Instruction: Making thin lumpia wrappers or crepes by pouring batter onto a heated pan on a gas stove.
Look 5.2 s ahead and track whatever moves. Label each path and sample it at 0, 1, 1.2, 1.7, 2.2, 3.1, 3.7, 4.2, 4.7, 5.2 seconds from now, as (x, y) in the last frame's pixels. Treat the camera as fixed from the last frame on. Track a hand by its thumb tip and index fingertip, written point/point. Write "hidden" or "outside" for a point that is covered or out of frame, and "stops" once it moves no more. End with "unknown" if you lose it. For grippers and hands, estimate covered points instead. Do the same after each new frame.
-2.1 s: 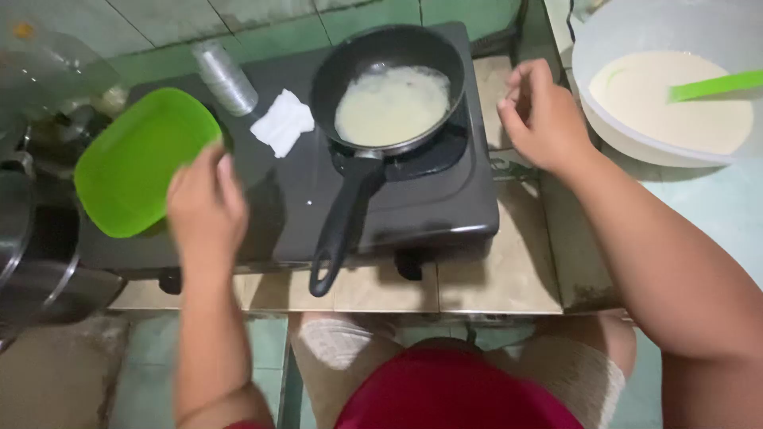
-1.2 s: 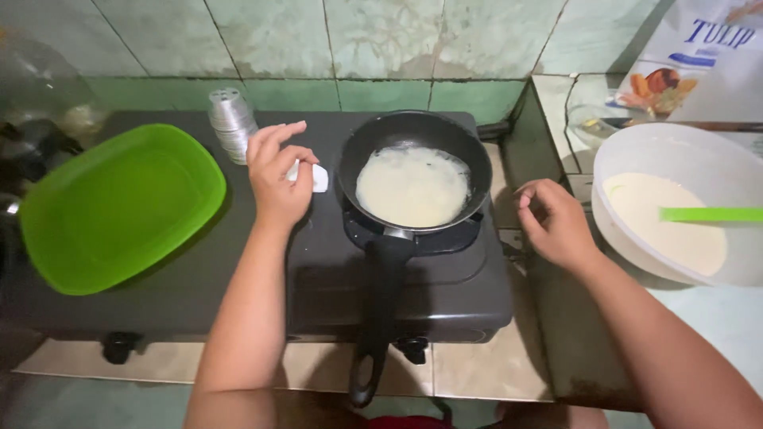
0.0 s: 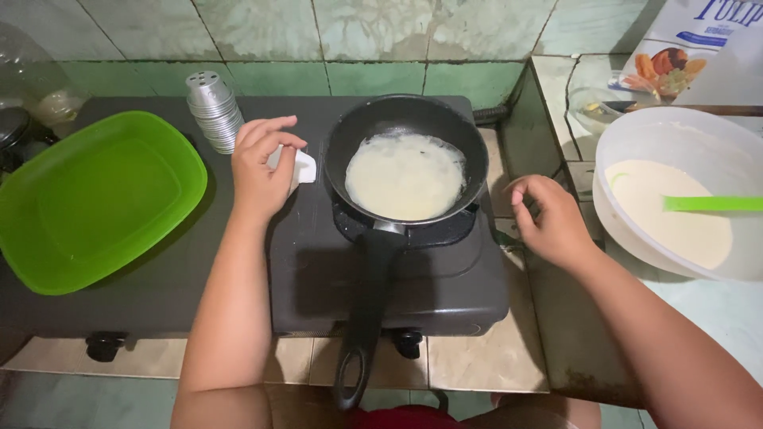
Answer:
left hand: (291, 148)/(298, 147) (252, 162)/(266, 146) (250, 162)/(260, 159) (257, 146)/(243, 101) (259, 134)/(231, 93) (245, 149)/(219, 94) (258, 146)/(252, 103) (252, 142)/(265, 121) (187, 141)/(203, 138) (546, 255)/(555, 234)
right hand: (516, 203)/(520, 197) (536, 215)/(533, 218) (536, 219)/(535, 224) (533, 199)/(519, 175) (532, 193)/(552, 157) (543, 201)/(540, 145) (534, 205)/(514, 206) (532, 208)/(512, 191) (547, 207)/(536, 213) (536, 205)/(536, 186)

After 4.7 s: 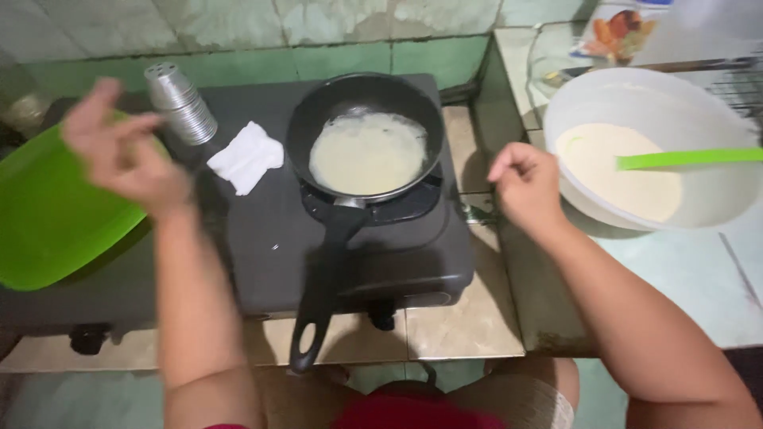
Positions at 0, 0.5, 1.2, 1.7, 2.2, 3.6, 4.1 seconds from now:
left hand: (142, 128)/(157, 124) (493, 212)/(500, 191) (506, 201)/(508, 185) (503, 184)/(503, 178) (501, 196)/(502, 183) (489, 204)/(505, 199) (503, 210)/(512, 196)
right hand: (507, 173)/(496, 180) (493, 171)/(491, 151) (476, 162)/(483, 153) (469, 168)/(470, 155) (475, 167)/(475, 152) (471, 176)/(471, 159) (469, 178)/(472, 159)

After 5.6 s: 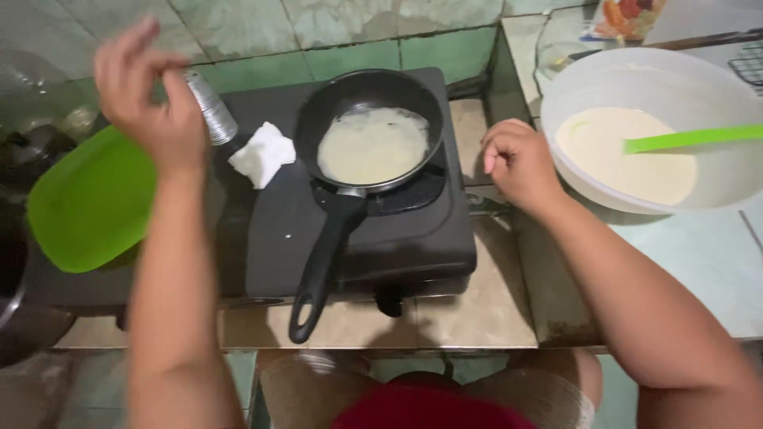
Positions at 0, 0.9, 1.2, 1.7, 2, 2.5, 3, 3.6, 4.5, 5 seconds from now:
left hand: (166, 70)/(177, 69) (238, 128)/(241, 127) (240, 131)/(240, 132) (246, 134)/(251, 133) (250, 136)/(253, 134) (249, 135)/(253, 133) (250, 138)/(256, 135) (249, 136)/(253, 135) (236, 151)/(237, 136) (233, 142)/(238, 131)
right hand: (498, 159)/(495, 165) (491, 153)/(483, 151) (484, 155)/(489, 154) (488, 151)/(499, 150) (486, 151)/(499, 150) (488, 152)/(498, 152) (485, 158)/(489, 156) (483, 157)/(484, 153) (485, 158)/(492, 155) (483, 156)/(491, 155)

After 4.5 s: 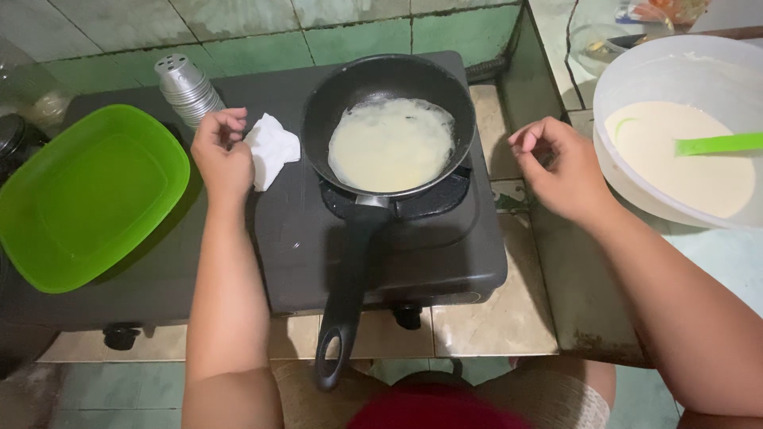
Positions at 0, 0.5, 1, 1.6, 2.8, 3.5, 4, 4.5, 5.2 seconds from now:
right hand: (521, 153)/(530, 150) (518, 151)/(528, 150) (515, 149)/(527, 145) (516, 148)/(530, 147) (518, 150)/(532, 148) (519, 148)/(534, 146) (519, 148)/(533, 146) (518, 149)/(525, 143) outside

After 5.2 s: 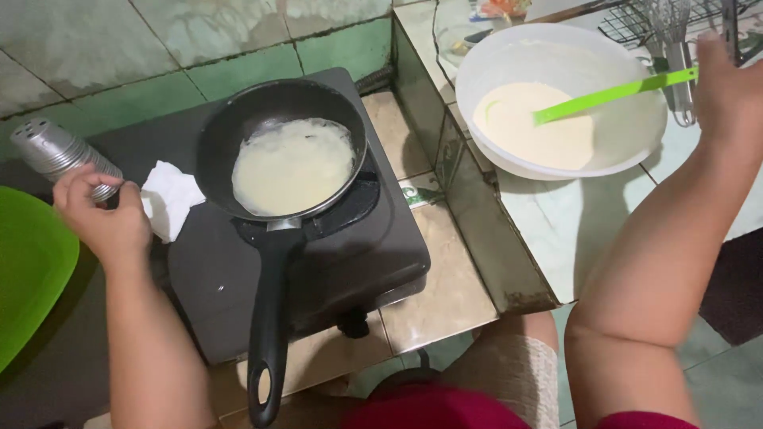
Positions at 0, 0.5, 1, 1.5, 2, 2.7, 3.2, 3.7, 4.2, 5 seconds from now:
green plastic ladle: (602, 98) (589, 72) (629, 96) (590, 77) (591, 64) (622, 98) (590, 86) (622, 36) (601, 88) (562, 65)
right hand: (717, 37)/(719, 49) (661, 14)/(657, 14) (738, 23)/(709, 36) (692, 22)/(664, 27) (740, 30)/(691, 45) (722, 27)/(679, 50) (687, 43)/(683, 27) (750, 61)/(692, 72) (638, 43)/(634, 50) (583, 53)/(589, 38)

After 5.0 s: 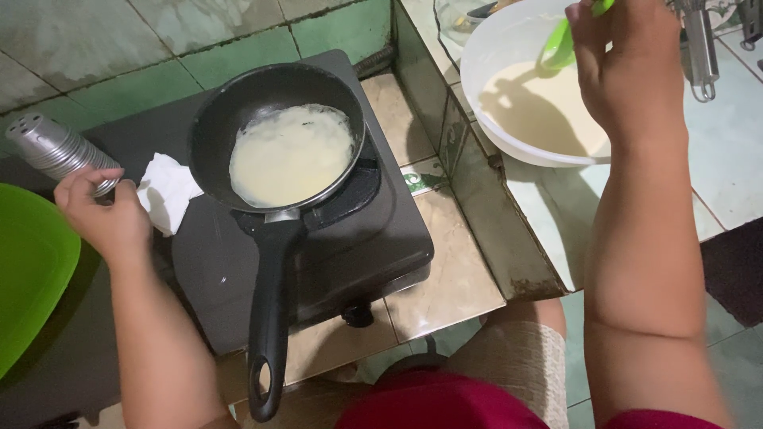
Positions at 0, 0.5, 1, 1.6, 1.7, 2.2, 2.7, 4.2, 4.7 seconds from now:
green plastic ladle: (565, 33) (557, 26) (568, 35) (625, 48) (621, 42) (575, 62) (563, 31) (566, 42) (556, 26)
right hand: (587, 18)/(593, 0) (585, 31)/(584, 12) (617, 27)/(623, 6) (702, 0)/(670, 31) (670, 13)/(658, 22) (584, 21)/(598, 8) (590, 29)/(596, 14) (577, 32)/(583, 20) (590, 41)/(586, 30)

